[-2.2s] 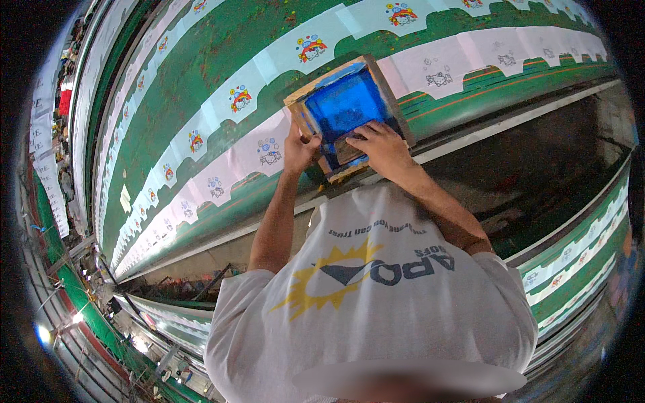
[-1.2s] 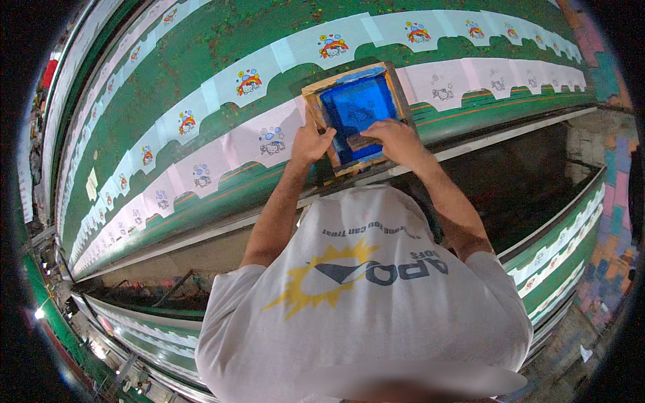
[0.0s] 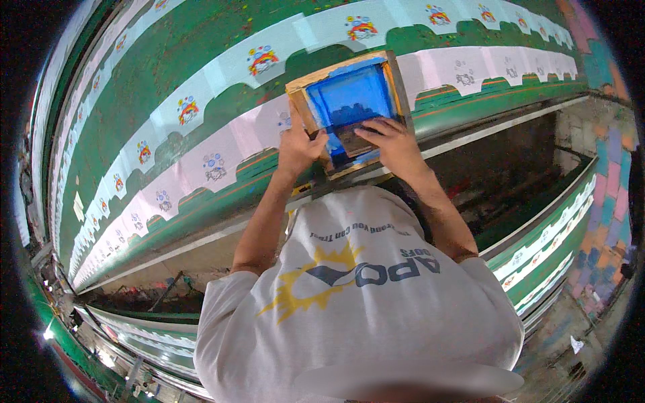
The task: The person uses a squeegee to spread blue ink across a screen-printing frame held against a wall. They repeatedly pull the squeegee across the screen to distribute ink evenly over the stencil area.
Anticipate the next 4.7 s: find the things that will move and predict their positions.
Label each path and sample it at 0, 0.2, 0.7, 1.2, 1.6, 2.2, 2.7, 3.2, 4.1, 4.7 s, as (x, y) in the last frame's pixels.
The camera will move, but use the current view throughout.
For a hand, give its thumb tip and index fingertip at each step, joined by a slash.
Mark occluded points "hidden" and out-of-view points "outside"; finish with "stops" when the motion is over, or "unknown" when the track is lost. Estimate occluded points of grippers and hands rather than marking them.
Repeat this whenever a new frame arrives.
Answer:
wooden screen-printing frame with blue mesh: (351, 113) (380, 102) (376, 100) (376, 101) (383, 101) (386, 101) (429, 86) (444, 82) (450, 84) (452, 84)
wooden squeegee: (359, 138) (388, 128) (391, 127) (378, 92) (384, 97) (391, 121) (439, 109) (460, 104) (459, 96) (453, 72)
left hand: (324, 131)/(287, 100) (353, 121)/(320, 90) (347, 118)/(322, 90) (349, 116)/(324, 87) (357, 115)/(325, 84) (357, 114)/(329, 86) (407, 101)/(385, 77) (423, 93)/(399, 61) (430, 92)/(403, 63) (433, 93)/(403, 64)
right hand: (379, 146)/(359, 131) (407, 137)/(389, 120) (405, 133)/(389, 120) (394, 98)/(375, 85) (396, 101)/(381, 91) (409, 129)/(389, 114) (454, 120)/(441, 103) (472, 112)/(459, 98) (470, 102)/(456, 89) (461, 80)/(450, 67)

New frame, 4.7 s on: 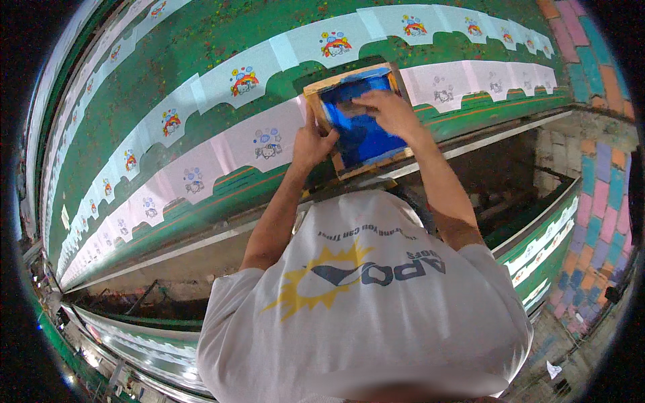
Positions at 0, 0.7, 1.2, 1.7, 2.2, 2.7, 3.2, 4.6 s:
wooden screen-printing frame with blue mesh: (362, 119) (395, 108) (424, 97) (422, 99) (428, 100) (431, 101) (432, 98) (473, 90)
wooden squeegee: (358, 107) (405, 132) (437, 124) (432, 95) (442, 122) (433, 89) (446, 121) (482, 77)
left hand: (335, 133)/(306, 103) (370, 124)/(338, 90) (402, 109)/(377, 78) (400, 109)/(376, 78) (407, 110)/(379, 80) (410, 111)/(382, 81) (413, 111)/(385, 79) (461, 98)/(441, 72)
right hand: (368, 114)/(354, 101) (422, 141)/(405, 126) (449, 132)/(436, 117) (440, 100)/(429, 89) (452, 124)/(439, 114) (445, 95)/(431, 82) (459, 127)/(446, 114) (490, 85)/(480, 75)

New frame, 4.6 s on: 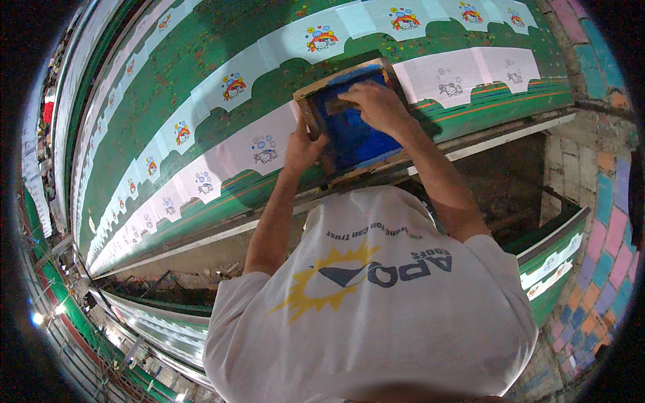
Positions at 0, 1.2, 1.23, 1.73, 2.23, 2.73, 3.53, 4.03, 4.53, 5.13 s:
wooden screen-printing frame with blue mesh: (355, 118) (359, 123) (357, 122) (425, 95) (431, 91) (429, 94) (441, 95) (441, 92) (496, 78) (482, 79)
wooden squeegee: (346, 103) (365, 146) (364, 146) (436, 121) (447, 116) (428, 71) (437, 78) (453, 114) (509, 103) (509, 102)
left hand: (326, 136)/(301, 110) (332, 139)/(303, 110) (332, 139)/(303, 109) (399, 116)/(368, 79) (407, 105)/(382, 71) (405, 107)/(382, 76) (415, 104)/(386, 72) (420, 105)/(390, 72) (480, 90)/(457, 56) (468, 88)/(447, 59)
right hand: (363, 110)/(343, 101) (383, 152)/(362, 138) (383, 152)/(362, 137) (452, 129)/(435, 113) (459, 124)/(445, 107) (441, 79)/(425, 67) (447, 86)/(433, 72) (469, 121)/(453, 105) (519, 110)/(509, 94) (516, 109)/(507, 92)

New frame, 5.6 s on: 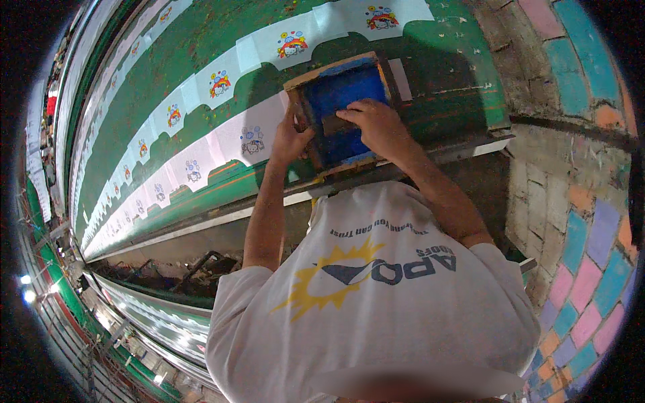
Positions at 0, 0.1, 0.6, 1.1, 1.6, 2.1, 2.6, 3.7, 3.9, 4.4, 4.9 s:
wooden screen-printing frame with blue mesh: (344, 113) (344, 112) (345, 112) (349, 115) (352, 113) (350, 111) (441, 113) (489, 66) (504, 61) (503, 50) outside
wooden squeegee: (343, 122) (340, 113) (337, 120) (348, 90) (364, 137) (372, 129) (463, 131) (503, 80) (517, 72) (519, 59) outside
left hand: (312, 128)/(293, 96) (313, 129)/(293, 97) (308, 119)/(293, 101) (311, 118)/(298, 102) (319, 117)/(298, 102) (324, 126)/(294, 100) (414, 130)/(370, 103) (470, 88)/(431, 60) (490, 85)/(457, 60) (489, 76)/(455, 60) outside
right hand: (363, 126)/(341, 113) (360, 118)/(337, 104) (352, 120)/(332, 117) (371, 92)/(347, 85) (383, 141)/(361, 128) (388, 137)/(387, 114) (481, 137)/(479, 117) (516, 86)/(512, 68) (528, 76)/(524, 60) (528, 59)/(521, 42) outside

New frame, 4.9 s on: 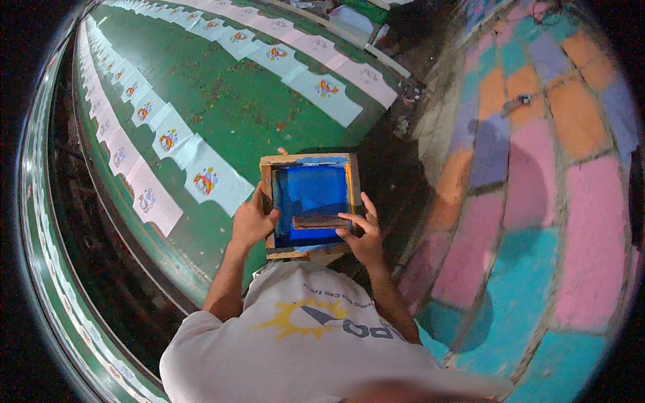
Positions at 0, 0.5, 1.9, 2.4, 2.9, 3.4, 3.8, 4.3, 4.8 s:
wooden screen-printing frame with blue mesh: (310, 205) (325, 139) (356, 62) (383, 85) (391, 110) (412, 109) (378, 86) (368, 84) (368, 86)
wooden squeegee: (321, 222) (339, 153) (370, 63) (392, 78) (404, 98) (421, 87) (382, 71) (372, 69) (373, 70)
left hand: (276, 213)/(259, 181) (295, 150)/(271, 125) (354, 81)/(326, 82) (395, 109)/(378, 124) (410, 139)/(399, 155) (436, 125)/(438, 143) (397, 100)/(395, 119) (384, 94)/(380, 115) (385, 98)/(381, 120)
right hand: (333, 232)/(340, 215) (355, 158)/(356, 144) (381, 60)/(371, 51) (394, 70)/(385, 66) (404, 88)/(394, 88) (413, 78)/(408, 80) (375, 62)/(372, 64) (368, 60)/(362, 62) (369, 60)/(363, 63)

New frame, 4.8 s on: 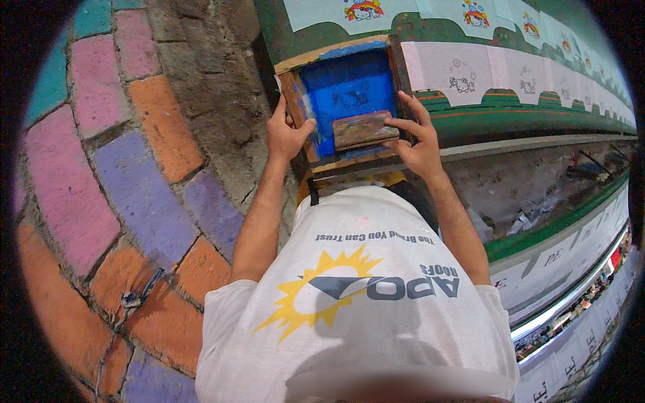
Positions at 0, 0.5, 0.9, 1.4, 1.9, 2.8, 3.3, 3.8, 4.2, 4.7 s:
wooden screen-printing frame with blue mesh: (345, 103) (344, 103) (344, 104) (349, 103) (353, 103) (395, 92) (441, 84) (442, 86) (440, 85) (447, 86)
wooden squeegee: (365, 130) (361, 130) (358, 137) (350, 102) (347, 67) (413, 121) (461, 112) (459, 113) (446, 60) (457, 117)
left hand: (313, 121)/(288, 93) (308, 119)/(290, 91) (311, 118)/(293, 91) (319, 118)/(298, 92) (323, 117)/(293, 92) (363, 107)/(323, 69) (414, 95)/(384, 55) (413, 96)/(388, 55) (415, 94)/(387, 57) (417, 85)/(393, 55)
right hand: (388, 141)/(387, 120) (386, 143)/(381, 121) (375, 142)/(359, 126) (375, 114)/(352, 97) (374, 74)/(350, 62) (435, 142)/(419, 119) (473, 133)/(466, 108) (469, 133)/(460, 108) (464, 73)/(448, 54) (475, 124)/(458, 109)

